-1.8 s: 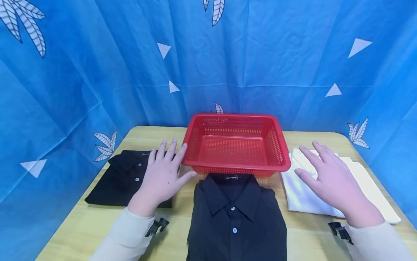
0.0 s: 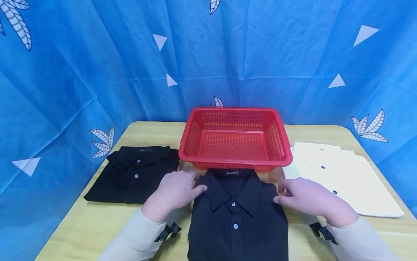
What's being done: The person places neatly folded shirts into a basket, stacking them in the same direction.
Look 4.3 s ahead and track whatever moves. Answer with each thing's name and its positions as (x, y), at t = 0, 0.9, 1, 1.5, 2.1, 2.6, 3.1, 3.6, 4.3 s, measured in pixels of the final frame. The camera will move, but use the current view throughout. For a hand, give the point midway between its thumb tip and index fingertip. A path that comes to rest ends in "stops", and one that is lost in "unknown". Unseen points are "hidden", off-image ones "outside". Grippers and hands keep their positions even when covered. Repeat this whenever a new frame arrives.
left hand: (198, 188) (199, 197) (200, 195) (200, 198) (202, 201) (204, 202) (205, 201) (205, 200) (200, 202)
right hand: (275, 200) (270, 209) (270, 208) (269, 210) (267, 212) (265, 214) (267, 214) (264, 212) (261, 211)

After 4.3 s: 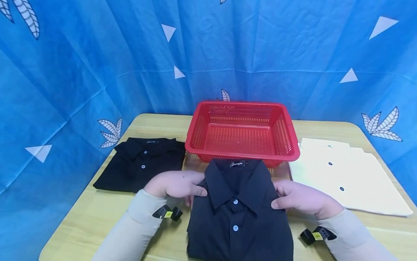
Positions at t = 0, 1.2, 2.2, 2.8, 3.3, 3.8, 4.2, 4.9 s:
folded dark navy button-up shirt: (237, 215) (236, 193) (240, 147) (238, 134) (240, 127) (241, 131) (240, 133) (239, 140)
left hand: (205, 195) (201, 167) (202, 124) (205, 107) (207, 102) (210, 105) (212, 109) (215, 124)
right hand: (266, 205) (268, 175) (274, 138) (270, 123) (269, 114) (265, 116) (263, 117) (260, 129)

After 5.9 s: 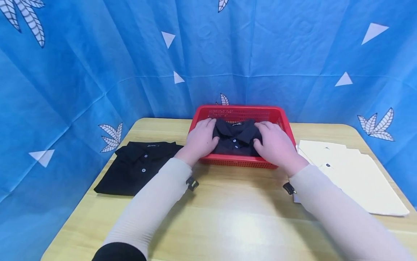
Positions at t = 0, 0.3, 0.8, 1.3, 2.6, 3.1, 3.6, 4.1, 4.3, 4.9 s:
folded black polo shirt: (140, 169) (140, 169) (140, 169) (140, 169) (140, 169) (140, 169) (130, 172) (131, 172) (132, 172) (129, 174)
left hand: (214, 129) (207, 138) (180, 146) (139, 144) (113, 163) (110, 161) (106, 162) (110, 164) (111, 162) (113, 160)
right hand: (253, 133) (246, 138) (222, 159) (200, 169) (178, 167) (177, 164) (174, 163) (172, 163) (171, 164) (167, 163)

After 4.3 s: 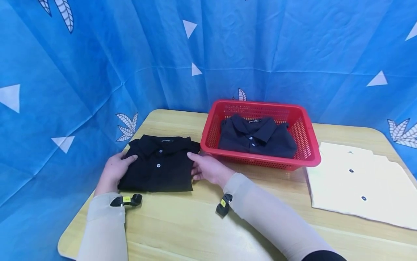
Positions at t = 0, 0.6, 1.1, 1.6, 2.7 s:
folded black polo shirt: (160, 165) (159, 166) (159, 167) (158, 166) (168, 155)
left hand: (126, 153) (128, 150) (127, 149) (127, 146) (133, 126)
right hand: (186, 157) (182, 157) (181, 159) (178, 159) (197, 137)

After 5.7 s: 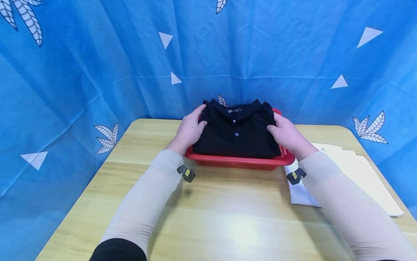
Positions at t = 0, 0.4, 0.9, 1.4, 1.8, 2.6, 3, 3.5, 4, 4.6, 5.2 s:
left hand: (203, 111) (204, 117) (206, 121) (207, 126) (208, 130) (206, 126) (208, 125) (211, 124) (226, 131) (268, 167) (299, 186)
right hand: (263, 119) (261, 123) (258, 125) (256, 131) (257, 138) (262, 125) (264, 121) (283, 126) (309, 141) (329, 150) (356, 159)

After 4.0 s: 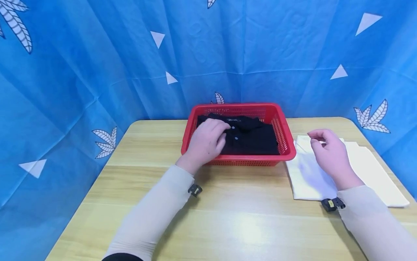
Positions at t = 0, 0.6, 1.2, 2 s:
left hand: (226, 129) (270, 165) (302, 182) (296, 173)
right hand: (311, 135) (332, 143) (360, 152) (373, 157)

